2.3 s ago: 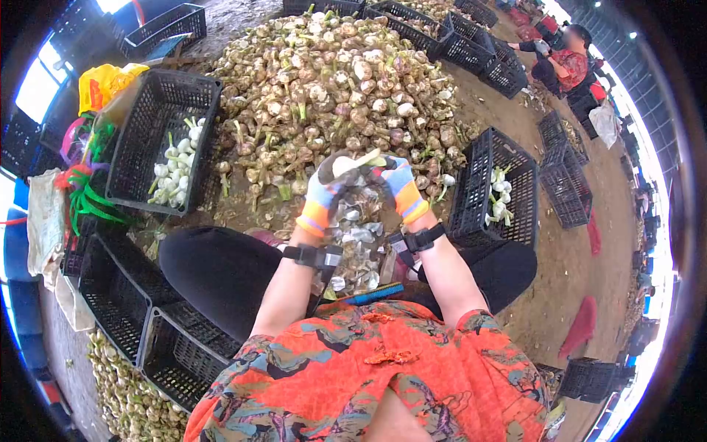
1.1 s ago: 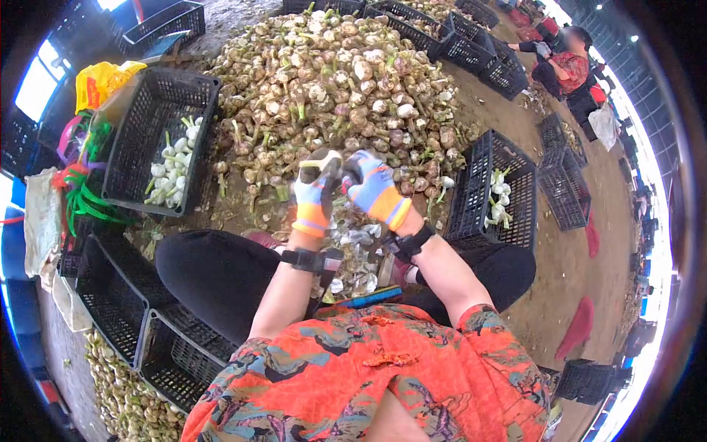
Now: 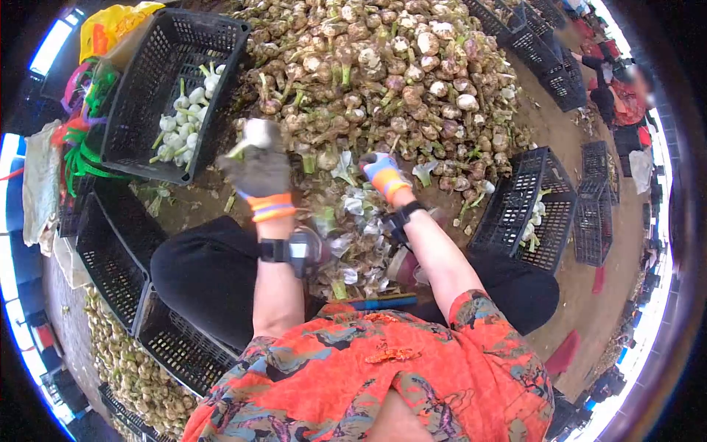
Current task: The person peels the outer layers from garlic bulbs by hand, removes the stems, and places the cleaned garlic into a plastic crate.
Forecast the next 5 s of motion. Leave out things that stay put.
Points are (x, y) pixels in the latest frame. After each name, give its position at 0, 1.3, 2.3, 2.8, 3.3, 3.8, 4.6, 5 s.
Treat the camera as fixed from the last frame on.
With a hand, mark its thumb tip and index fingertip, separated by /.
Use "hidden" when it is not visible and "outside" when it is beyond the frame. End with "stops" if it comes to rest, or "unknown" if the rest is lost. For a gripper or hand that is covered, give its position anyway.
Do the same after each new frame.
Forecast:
garlic bulb with stem: hidden (370, 166) (365, 180) (373, 155) (344, 164) (216, 136) hidden hidden
left hand: (224, 155)/(254, 128) (365, 186)/(358, 148) (374, 194)/(370, 154) (366, 172)/(353, 143) (316, 157)/(333, 146) (215, 153)/(237, 125) (300, 186)/(300, 183) (294, 185)/(282, 182)
right hand: (362, 163)/(363, 158) (394, 172)/(390, 153) (399, 192)/(397, 171) (388, 185)/(395, 165) (403, 165)/(409, 153) (381, 173)/(389, 167) (320, 169)/(319, 158) (303, 179)/(302, 177)

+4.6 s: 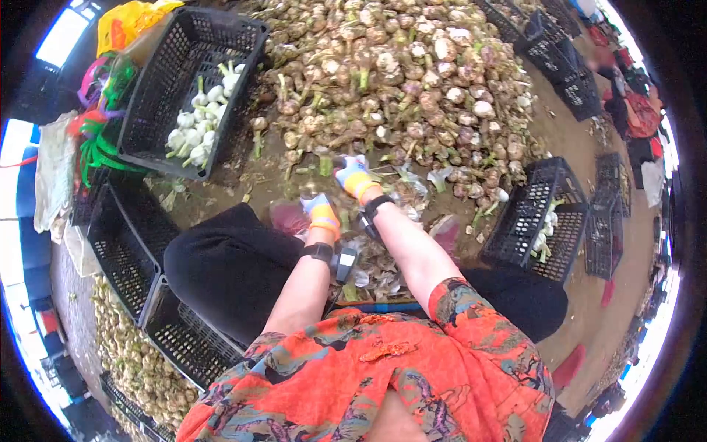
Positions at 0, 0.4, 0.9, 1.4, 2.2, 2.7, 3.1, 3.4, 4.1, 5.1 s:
garlic bulb with stem: hidden hidden (369, 166) (392, 163) (392, 157) (403, 180) (394, 180) (394, 184) (394, 175) (373, 162)
left hand: (316, 187)/(315, 184) (309, 185)/(298, 182) (389, 188)/(366, 161) (417, 205)/(398, 171) (390, 173)/(397, 161) (416, 229)/(423, 188) (413, 235)/(416, 183) (411, 232)/(415, 183) (412, 213)/(411, 167) (370, 157)/(374, 150)
right hand: (336, 171)/(336, 160) (319, 180)/(318, 178) (390, 166)/(388, 160) (426, 192)/(419, 184) (423, 192)/(423, 176) (458, 172)/(454, 169) (418, 212)/(417, 195) (421, 222)/(424, 203) (428, 197)/(428, 180) (421, 183)/(420, 180)

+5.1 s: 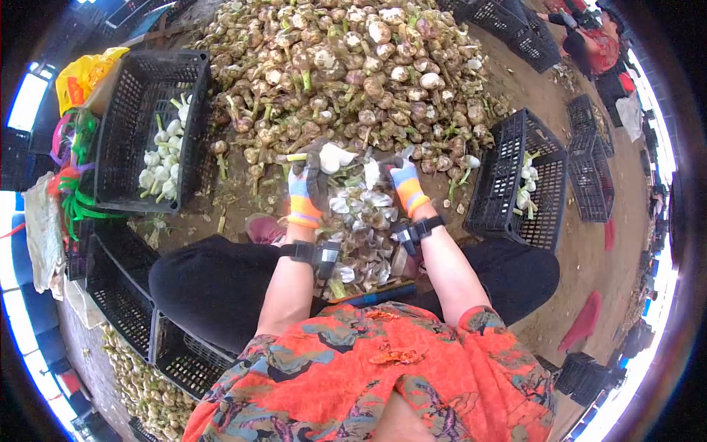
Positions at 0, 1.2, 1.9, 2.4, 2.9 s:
garlic bulb with stem: (331, 158) (294, 172) (315, 164) (533, 187) hidden
left hand: (317, 153)/(320, 145) (278, 160)/(287, 157) (292, 149)/(317, 144) (330, 157)/(331, 155) (358, 158)/(365, 146)
right hand: (381, 168)/(380, 165) (362, 184)/(360, 171) (360, 202)/(354, 197) (420, 148)/(421, 142) (394, 143)/(390, 138)

